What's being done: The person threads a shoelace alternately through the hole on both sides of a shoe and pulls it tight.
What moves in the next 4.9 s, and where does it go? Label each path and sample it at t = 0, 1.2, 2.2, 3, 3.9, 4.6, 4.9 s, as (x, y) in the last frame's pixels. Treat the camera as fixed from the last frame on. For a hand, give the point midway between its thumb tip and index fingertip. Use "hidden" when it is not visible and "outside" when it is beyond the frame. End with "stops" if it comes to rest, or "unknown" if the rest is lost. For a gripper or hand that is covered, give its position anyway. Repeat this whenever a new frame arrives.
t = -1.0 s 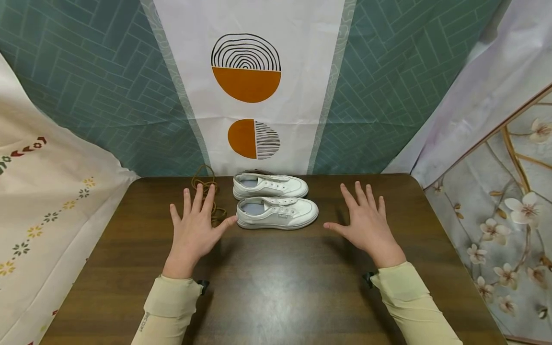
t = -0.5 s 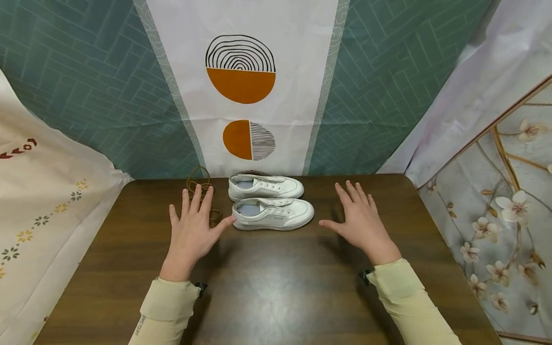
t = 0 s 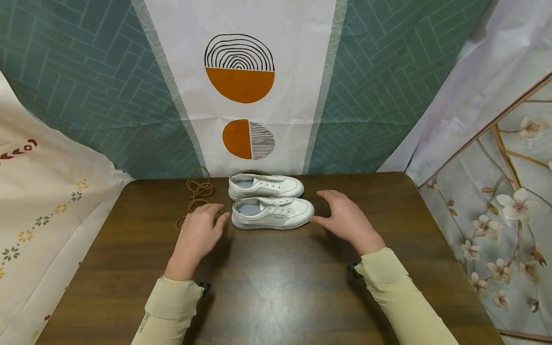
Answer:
white sneaker: (273, 214) (273, 214) (299, 219) stops
brown shoelace: (195, 209) (195, 209) (208, 207) (220, 216) (294, 209) (291, 202) (273, 196)
left hand: (223, 211) (220, 217) (216, 213) (216, 224) (259, 202) (258, 198) (235, 191)
right hand: (311, 207) (291, 213) (317, 218) (317, 218) (275, 198) (271, 221) (282, 216)

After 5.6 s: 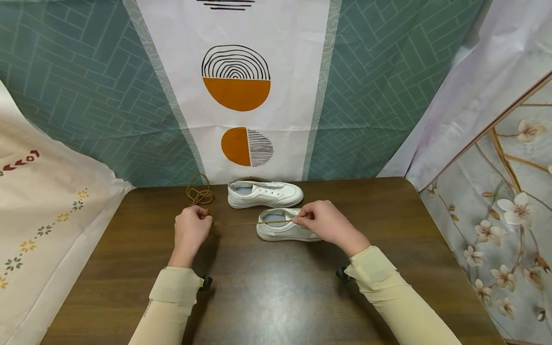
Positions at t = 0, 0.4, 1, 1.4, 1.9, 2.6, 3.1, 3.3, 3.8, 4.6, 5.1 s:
white sneaker: (297, 227) (297, 227) (297, 227) (297, 227) (295, 226) (282, 227) stops
brown shoelace: (251, 223) (258, 234) (227, 225) (226, 225) (223, 226) (226, 228) (226, 227) (226, 227) (226, 228) stops
left hand: (205, 216) (245, 206) (288, 219) (279, 217) (273, 216) (284, 228) (283, 237) (284, 237) (290, 235) stops
right hand: (294, 223) (287, 217) (287, 214) (299, 215) (310, 228) (296, 226) stops

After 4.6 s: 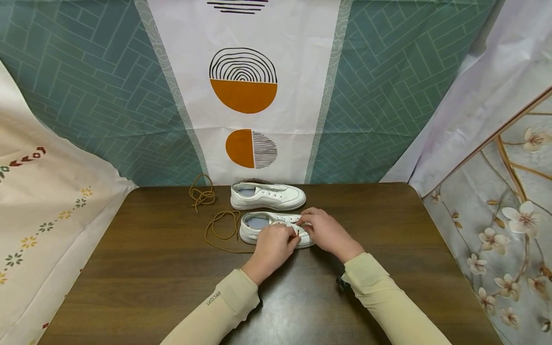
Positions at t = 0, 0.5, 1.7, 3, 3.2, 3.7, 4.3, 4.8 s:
left hand: (295, 239) (295, 238) (293, 212) (288, 226) stops
right hand: (299, 228) (298, 229) (297, 219) (297, 215) unknown

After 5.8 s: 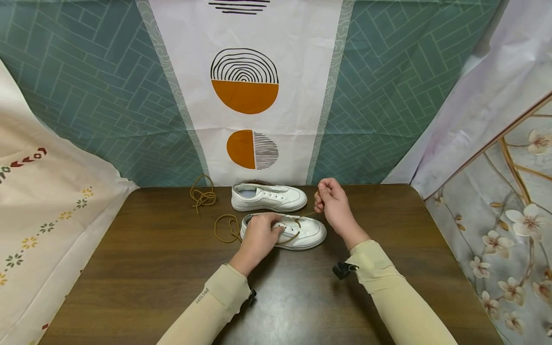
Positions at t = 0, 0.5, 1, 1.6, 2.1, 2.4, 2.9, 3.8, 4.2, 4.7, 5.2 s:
brown shoelace: (284, 241) (285, 240) (293, 236) (293, 235) (299, 228) (299, 227) (299, 228) (298, 227) stops
right hand: (313, 189) (305, 214) (316, 188) (306, 214) (324, 183) (332, 177) (329, 179) (333, 176) (334, 174) (315, 183) (302, 199)

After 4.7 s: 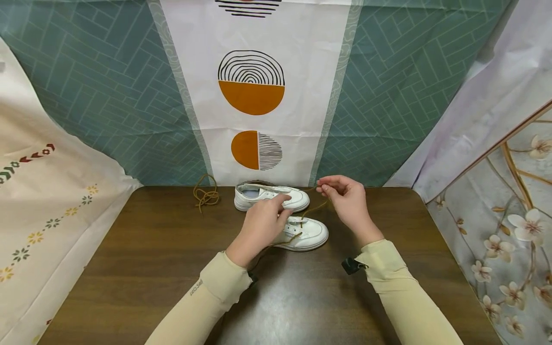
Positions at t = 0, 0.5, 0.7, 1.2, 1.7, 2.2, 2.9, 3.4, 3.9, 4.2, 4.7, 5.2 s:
brown shoelace: (301, 225) (302, 223) (302, 223) (293, 223) (297, 222) (295, 231) (296, 239) (299, 240) (299, 240) (299, 240) (301, 236) (301, 231)
left hand: (289, 206) (289, 201) (287, 198) (283, 196) (284, 200) (283, 219) (287, 238) (291, 240) (292, 236) (292, 232) (289, 226) (288, 227)
right hand: (319, 184) (305, 200) (301, 203) (293, 222) (298, 222) (296, 229) (295, 233) (296, 233) (295, 228) (295, 228) (299, 216) (306, 201)

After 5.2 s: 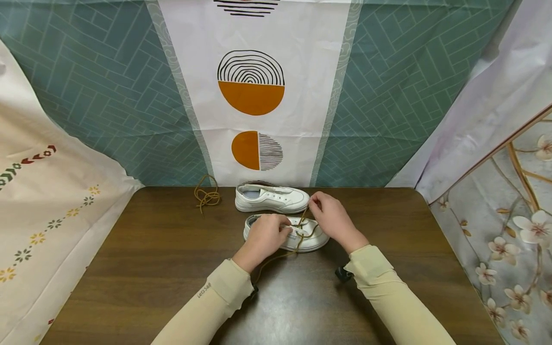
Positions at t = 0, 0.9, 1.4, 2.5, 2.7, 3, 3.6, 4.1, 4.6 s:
right hand: (307, 202) (301, 205) (299, 228) (312, 192) (301, 206) (305, 226) (316, 200) stops

